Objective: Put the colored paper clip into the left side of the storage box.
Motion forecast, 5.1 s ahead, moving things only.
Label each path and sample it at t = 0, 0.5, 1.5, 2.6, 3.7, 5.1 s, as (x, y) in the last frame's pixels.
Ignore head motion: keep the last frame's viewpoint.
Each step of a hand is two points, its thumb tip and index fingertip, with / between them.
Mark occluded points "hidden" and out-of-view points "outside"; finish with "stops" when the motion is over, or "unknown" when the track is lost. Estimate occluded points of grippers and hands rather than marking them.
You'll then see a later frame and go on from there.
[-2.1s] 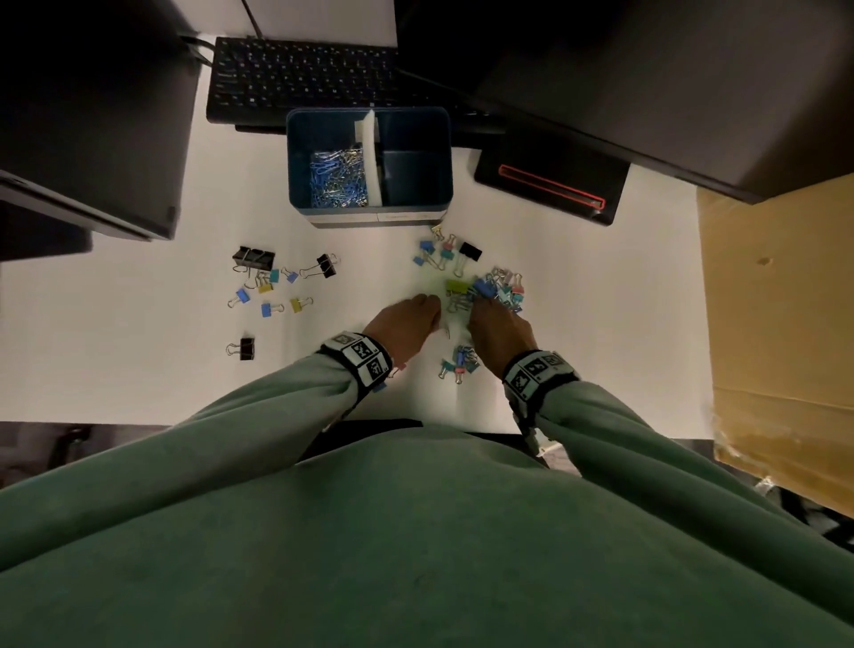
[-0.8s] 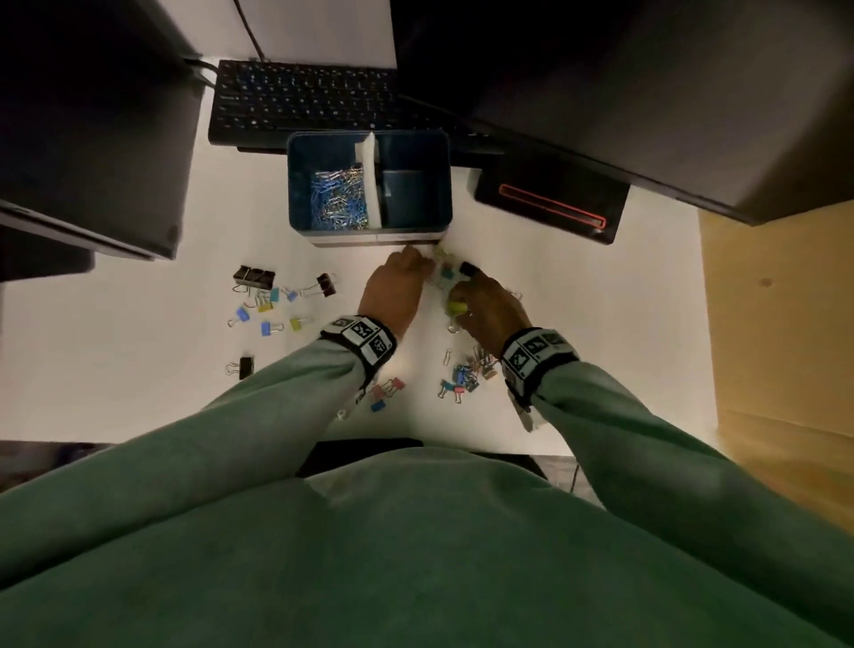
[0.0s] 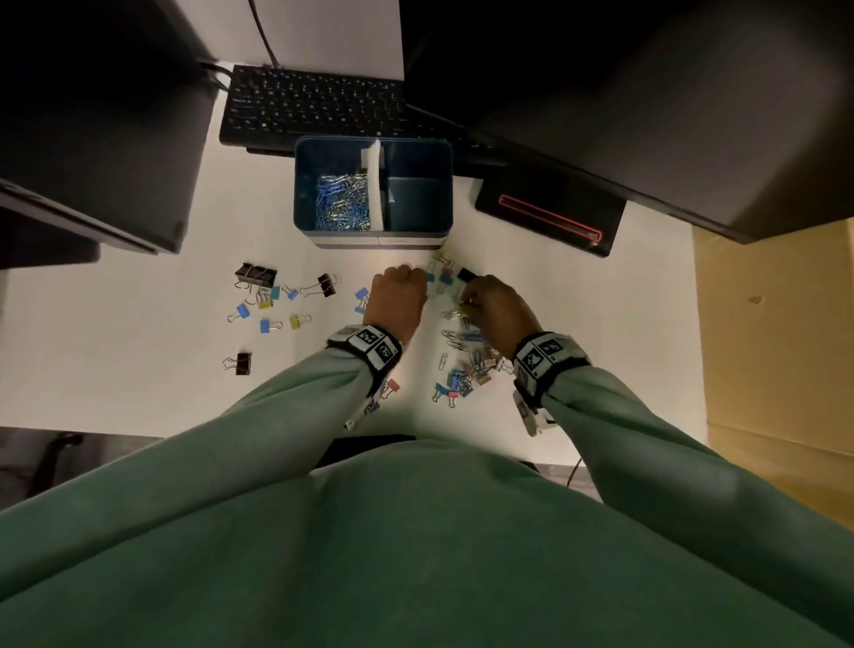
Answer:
lime green binder clip: (473, 301) (496, 277) stops
large blue binder clip: hidden (479, 320) (522, 293) stops
left hand: (419, 296)/(417, 285) (459, 339)/(454, 320) (413, 324)/(416, 325) (399, 359)/(405, 352) (366, 285)/(374, 277) (465, 366)/(449, 344)
right hand: (467, 306)/(463, 303) (482, 324)/(481, 319) (457, 341)/(452, 311) (442, 368)/(432, 333) (381, 253)/(381, 248) (494, 322)/(498, 318)

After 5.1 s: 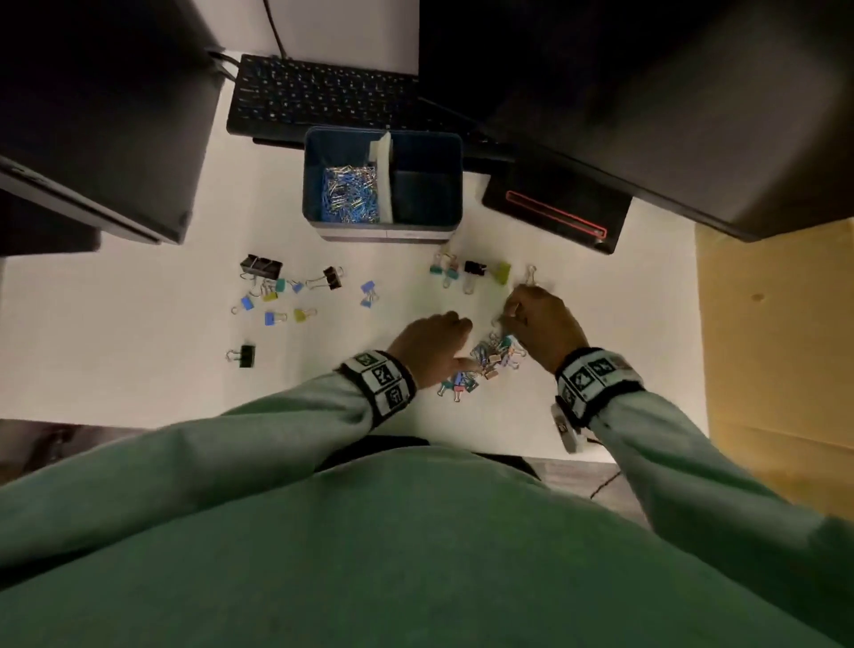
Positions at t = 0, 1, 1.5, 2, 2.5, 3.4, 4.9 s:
bunch of colored paper clips: hidden hidden (480, 356) (479, 361) (400, 268) hidden hidden
bunch of colored paper clips: hidden hidden (505, 363) (491, 362) (477, 361) (375, 181) hidden
left hand: (472, 360)/(456, 338) (477, 382)/(472, 367) (447, 336)/(461, 311) (456, 358)/(457, 358) (401, 269)/(398, 273) (424, 367)/(433, 350) (480, 351)/(489, 344)
right hand: (501, 317)/(505, 313) (498, 371)/(497, 357) (538, 366)/(540, 345) (500, 359)/(497, 359) (482, 370)/(483, 355) (380, 210)/(381, 192) (523, 376)/(532, 360)

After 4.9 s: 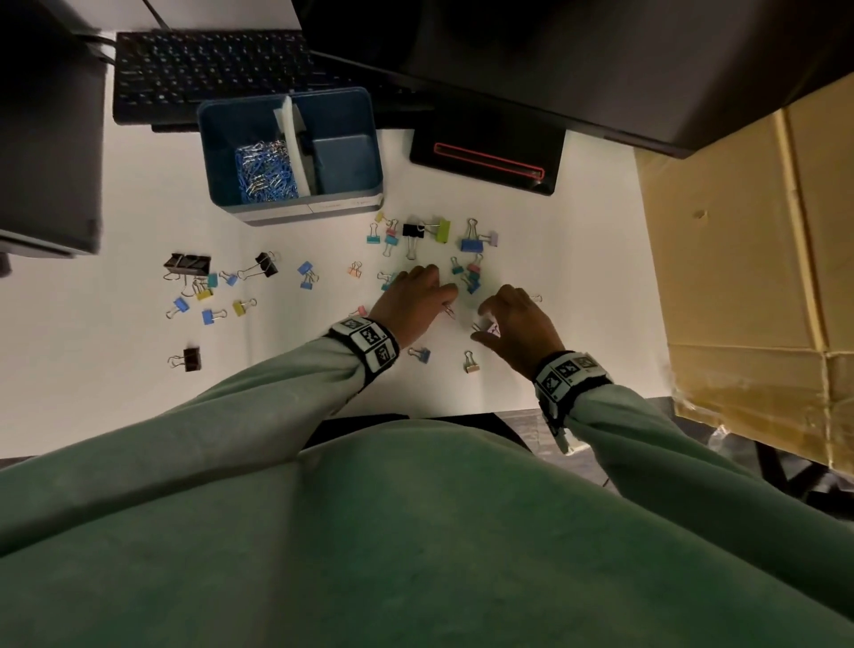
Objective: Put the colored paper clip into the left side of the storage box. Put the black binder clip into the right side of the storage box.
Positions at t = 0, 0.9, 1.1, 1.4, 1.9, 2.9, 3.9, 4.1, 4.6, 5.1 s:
large black binder clip: (190, 263) (190, 263) (190, 263) (190, 263) (190, 263) hidden (240, 271) (292, 289) (293, 220) hidden
black binder clip: (266, 265) (266, 265) (266, 265) (266, 265) (266, 265) (266, 265) (267, 264) (308, 268) (301, 268) (301, 268)
black binder clip: (191, 358) (191, 358) (191, 358) (191, 358) (191, 358) hidden (251, 300) (300, 306) (257, 324) (257, 324)
black binder clip: (414, 230) (414, 230) (414, 230) (414, 230) (414, 230) hidden (402, 231) (371, 261) hidden hidden
lime green binder clip: (442, 230) (442, 230) (442, 230) (442, 230) (442, 230) hidden hidden hidden (409, 167) hidden
large blue binder clip: (471, 244) (471, 244) (471, 244) (471, 244) (471, 244) hidden hidden hidden (400, 202) hidden
left hand: (432, 315)/(439, 306) (432, 313)/(430, 305) (416, 301)/(412, 304) (379, 287)/(396, 290) (433, 354)/(422, 338) (188, 250)/(169, 212) (259, 304)/(242, 268) (291, 316)/(288, 282) (306, 248)/(304, 226) (312, 308)/(287, 248)
right hand: (477, 333)/(485, 315) (467, 291)/(481, 282) (468, 281)/(478, 276) (505, 287)/(499, 283) (476, 376)/(485, 361) (383, 194)/(372, 184) (383, 276)/(402, 223) (370, 284)/(373, 248) (377, 185)/(393, 178) (418, 254)/(439, 204)

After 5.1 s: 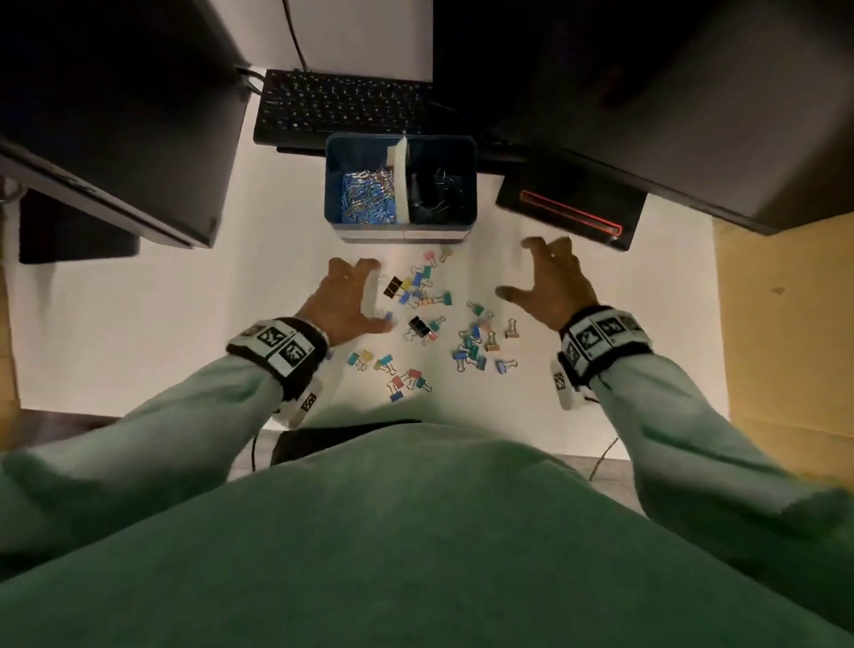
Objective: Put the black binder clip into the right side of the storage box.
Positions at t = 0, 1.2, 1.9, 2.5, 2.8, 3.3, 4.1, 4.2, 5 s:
black binder clip: (394, 286) (423, 201) hidden hidden hidden hidden hidden hidden hidden
black binder clip: (419, 326) (419, 326) (419, 326) (419, 326) (419, 326) (409, 342) (422, 341) (422, 341) (420, 331)
left hand: (394, 324)/(379, 267) (431, 221)/(422, 182) (438, 323)/(442, 305) (440, 203)/(444, 192) (386, 262)/(388, 238) (407, 362)/(410, 318) (436, 208)/(434, 197) (436, 212)/(436, 191) (419, 337)/(418, 310)
right hand: (497, 289)/(522, 246) (455, 206)/(452, 179) (464, 357)/(459, 326) (454, 201)/(467, 182) (460, 266)/(468, 237) (443, 354)/(441, 289) (475, 313)/(478, 305) (479, 282)/(483, 269) (446, 364)/(453, 307)

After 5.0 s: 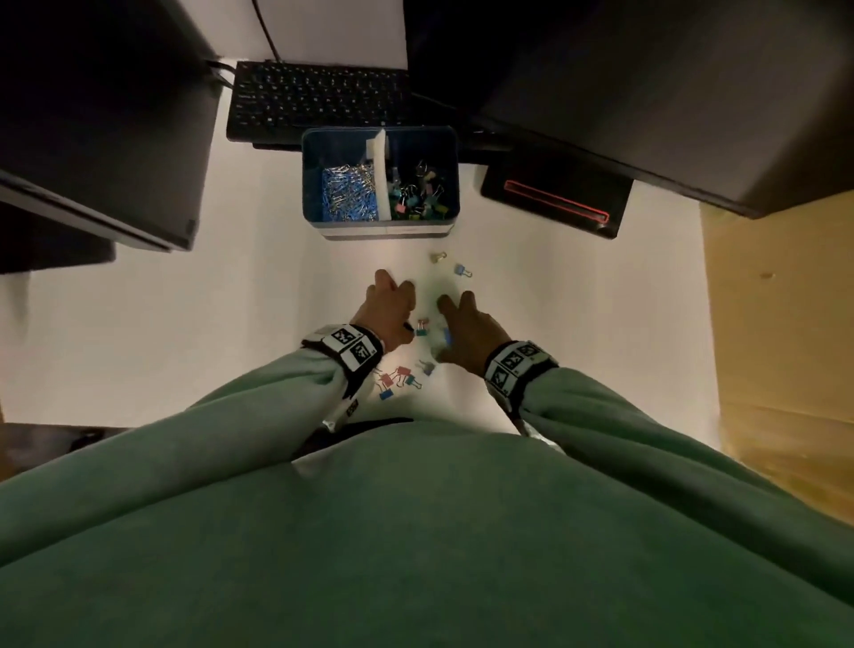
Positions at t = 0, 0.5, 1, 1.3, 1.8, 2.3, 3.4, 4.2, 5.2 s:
black binder clip: (407, 329) (402, 328) (414, 176) hidden hidden hidden hidden hidden hidden
small light blue binder clip: (460, 270) (460, 270) (460, 270) (460, 270) (460, 270) (495, 279) hidden hidden hidden
bunch of small colored binder clips: (396, 381) (396, 381) (396, 381) (396, 381) (396, 381) (396, 381) (396, 381) (390, 361) (392, 360)
left hand: (407, 334)/(405, 307) (404, 325)/(399, 316) (415, 187)/(417, 176) (430, 316)/(427, 294) (407, 317)/(409, 316) (413, 278)/(427, 268) (384, 258)/(381, 231) (381, 368)/(382, 347) (395, 365)/(389, 357)
right hand: (435, 360)/(440, 302) (453, 314)/(463, 307) (445, 183)/(437, 167) (450, 319)/(458, 286) (473, 301)/(482, 292) (493, 290)/(488, 276) (432, 242)/(434, 210) (430, 347)/(427, 337) (417, 390)/(426, 369)

